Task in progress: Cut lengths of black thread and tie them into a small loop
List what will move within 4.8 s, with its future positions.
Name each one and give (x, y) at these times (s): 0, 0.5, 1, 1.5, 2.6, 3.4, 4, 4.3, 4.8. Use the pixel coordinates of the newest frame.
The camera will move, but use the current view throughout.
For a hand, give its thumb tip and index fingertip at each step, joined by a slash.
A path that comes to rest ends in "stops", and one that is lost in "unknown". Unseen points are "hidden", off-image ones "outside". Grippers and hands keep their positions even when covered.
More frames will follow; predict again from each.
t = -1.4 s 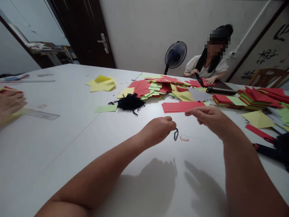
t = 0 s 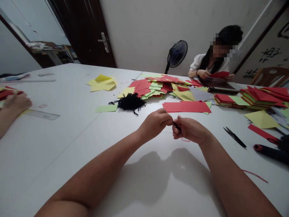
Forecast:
small black thread loop: (176, 125) (173, 122) (172, 121) (174, 125) (172, 122) (170, 116) (167, 116) stops
left hand: (169, 119)/(172, 125) (168, 118)/(170, 121) (168, 118)/(170, 121) (168, 120)/(171, 124) (167, 119)/(169, 122) (170, 120)/(169, 121) (171, 118)/(168, 120) stops
right hand: (177, 116)/(172, 126) (175, 119)/(172, 126) (173, 123)/(171, 126) (173, 119)/(169, 125) (171, 122)/(171, 126) (170, 116)/(167, 116) (169, 120)/(164, 116) (168, 122)/(164, 118) (168, 122)/(168, 119)

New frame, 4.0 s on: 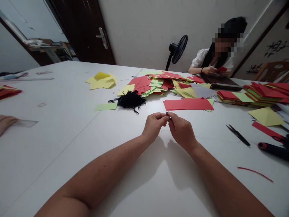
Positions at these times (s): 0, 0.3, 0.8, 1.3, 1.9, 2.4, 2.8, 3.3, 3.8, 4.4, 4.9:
small black thread loop: (168, 115) (166, 115) (167, 116) (169, 119) (173, 124) (170, 118) (171, 119) (172, 123) (173, 123) (170, 119) (169, 118)
left hand: (172, 116)/(170, 118) (172, 117)/(169, 120) (172, 117)/(168, 120) (173, 118)/(169, 121) (176, 123)/(171, 127) (173, 118)/(170, 121) (174, 119)/(170, 123) (175, 126)/(171, 127) (177, 127)/(171, 129) (175, 123)/(168, 125) (173, 121)/(168, 124)
right hand: (170, 119)/(165, 114) (169, 120)/(165, 116) (169, 120)/(170, 117) (171, 117)/(170, 116) (172, 121)/(173, 121) (169, 121)/(171, 121) (172, 120)/(172, 118) (172, 120)/(171, 116) (171, 119)/(170, 114) (172, 119)/(174, 120) (171, 120)/(170, 121)

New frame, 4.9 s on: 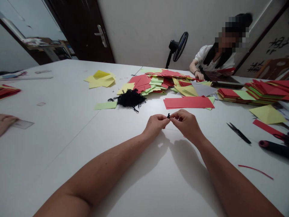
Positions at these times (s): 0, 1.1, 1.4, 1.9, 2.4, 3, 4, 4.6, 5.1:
small black thread loop: (169, 116) (169, 117) (170, 117) (171, 117) (173, 118) (175, 118) hidden hidden hidden
left hand: (173, 119)/(168, 123) (172, 117)/(169, 120) (171, 118)/(168, 122) (172, 118)/(170, 122) (170, 121)/(172, 121) (172, 123)/(172, 124) (140, 100)/(141, 102) (135, 106)/(137, 103) (142, 112)/(141, 113)
right hand: (171, 118)/(170, 119) (172, 117)/(172, 119) (170, 118)/(172, 120) (173, 117)/(176, 117) (175, 115)/(177, 116) (179, 112)/(182, 113) (174, 115)/(174, 116) stops

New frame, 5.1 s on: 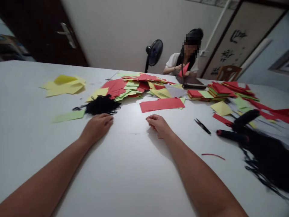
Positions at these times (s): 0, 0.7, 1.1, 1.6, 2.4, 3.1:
black thread spool with red core: (233, 136) (233, 136) (238, 140) (227, 131) (165, 144) (164, 149)
left hand: (115, 119)/(116, 121) (111, 119)/(114, 119) (111, 121)/(114, 119) (116, 120)/(119, 116) (149, 147)/(149, 150) (137, 138)/(139, 144)
right hand: (147, 120)/(147, 121) (238, 137)/(227, 127) (242, 141)/(235, 136) (228, 137)/(223, 125) (165, 143)/(162, 143) (166, 146)/(159, 138)

